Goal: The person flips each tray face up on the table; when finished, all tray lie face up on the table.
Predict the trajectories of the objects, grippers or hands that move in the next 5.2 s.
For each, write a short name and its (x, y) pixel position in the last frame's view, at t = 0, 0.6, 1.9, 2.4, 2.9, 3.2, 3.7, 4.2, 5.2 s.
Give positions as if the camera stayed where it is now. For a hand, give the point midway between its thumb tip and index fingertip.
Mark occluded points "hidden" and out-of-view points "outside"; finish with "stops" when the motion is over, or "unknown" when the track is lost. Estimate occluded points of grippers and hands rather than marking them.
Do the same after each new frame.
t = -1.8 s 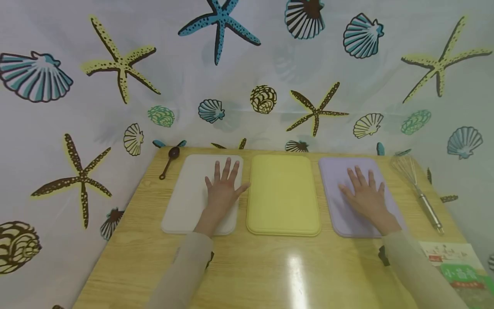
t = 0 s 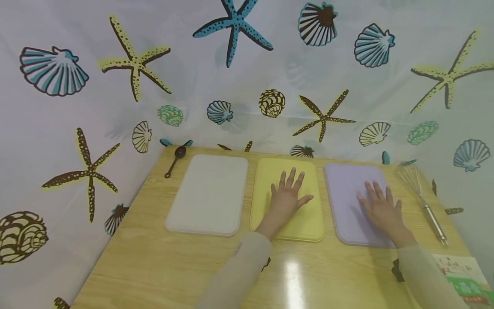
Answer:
left hand: (289, 182) (311, 192) (332, 214) (332, 218) stops

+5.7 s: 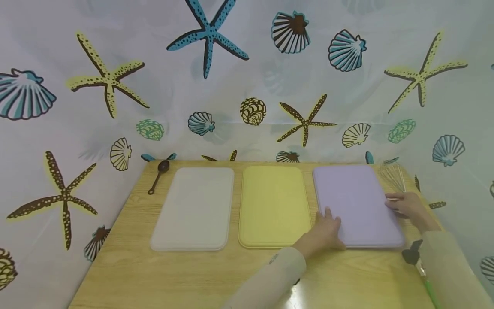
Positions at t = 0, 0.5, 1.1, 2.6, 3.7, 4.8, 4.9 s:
purple tray: (356, 205) (357, 204) (359, 201) (360, 193) (358, 188) (354, 183) (353, 182)
left hand: (320, 225) (319, 225) (319, 224) (323, 221) (324, 219) (334, 206) (335, 203)
right hand: (359, 195) (362, 193) (364, 190) (358, 175) (352, 165) (341, 159) (339, 158)

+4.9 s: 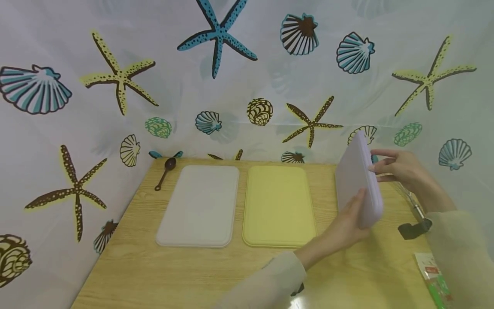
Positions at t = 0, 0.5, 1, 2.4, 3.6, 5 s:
purple tray: (358, 184) (352, 182) (349, 182) (343, 186) (341, 193) (344, 198)
left hand: (340, 203) (341, 199) (341, 196) (331, 196) (322, 194) (311, 200)
right hand: (345, 159) (336, 159) (331, 159) (318, 163) (328, 201) (339, 206)

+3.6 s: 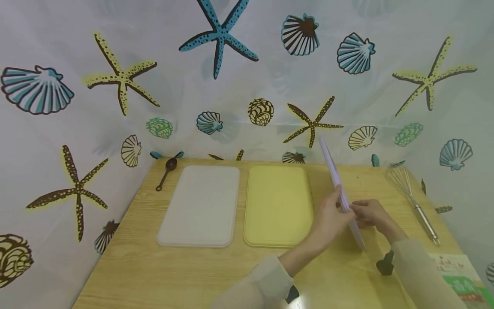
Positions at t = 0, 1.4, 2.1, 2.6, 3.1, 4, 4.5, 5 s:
purple tray: (342, 193) (345, 198) (350, 199) (357, 202) (361, 206) (366, 211) stops
left hand: (323, 194) (312, 200) (308, 205) (308, 210) (309, 213) (309, 219) (309, 229) (309, 227)
right hand: (329, 201) (339, 206) (350, 202) (359, 203) (365, 202) (372, 201) stops

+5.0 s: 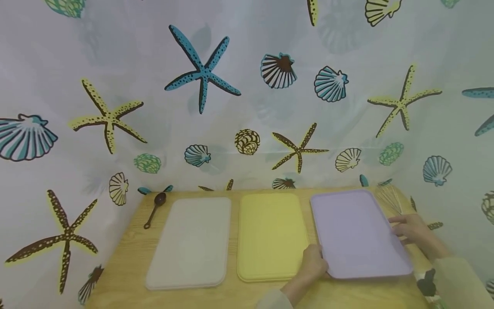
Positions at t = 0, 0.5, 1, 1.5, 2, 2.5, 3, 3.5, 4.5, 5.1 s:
left hand: (304, 252) (303, 246) (292, 241) (280, 235) (271, 233) (242, 220) (237, 225) (239, 229) (237, 232) (237, 232)
right hand: (365, 218) (363, 219) (364, 223) (361, 224) (362, 223) (329, 211) (290, 214) (280, 219) (278, 222) (284, 220)

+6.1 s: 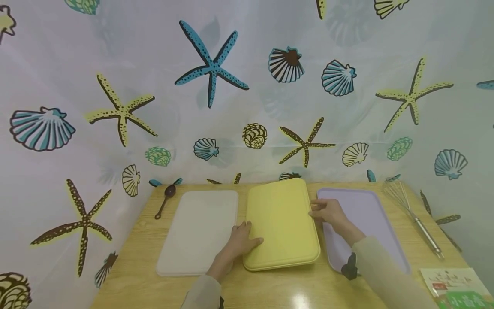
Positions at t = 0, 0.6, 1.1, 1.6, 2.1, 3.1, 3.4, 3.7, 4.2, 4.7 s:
yellow tray: (280, 224) (280, 223) (280, 222) (281, 220) (282, 219) (283, 213) (283, 212) (283, 210) stops
left hand: (242, 222) (244, 225) (248, 231) (249, 239) (251, 240) (255, 240) (256, 240) (258, 239) (266, 232) (268, 225)
right hand: (292, 202) (290, 198) (289, 196) (288, 195) (288, 192) (282, 181) (280, 178) (277, 176) (274, 173) (266, 174)

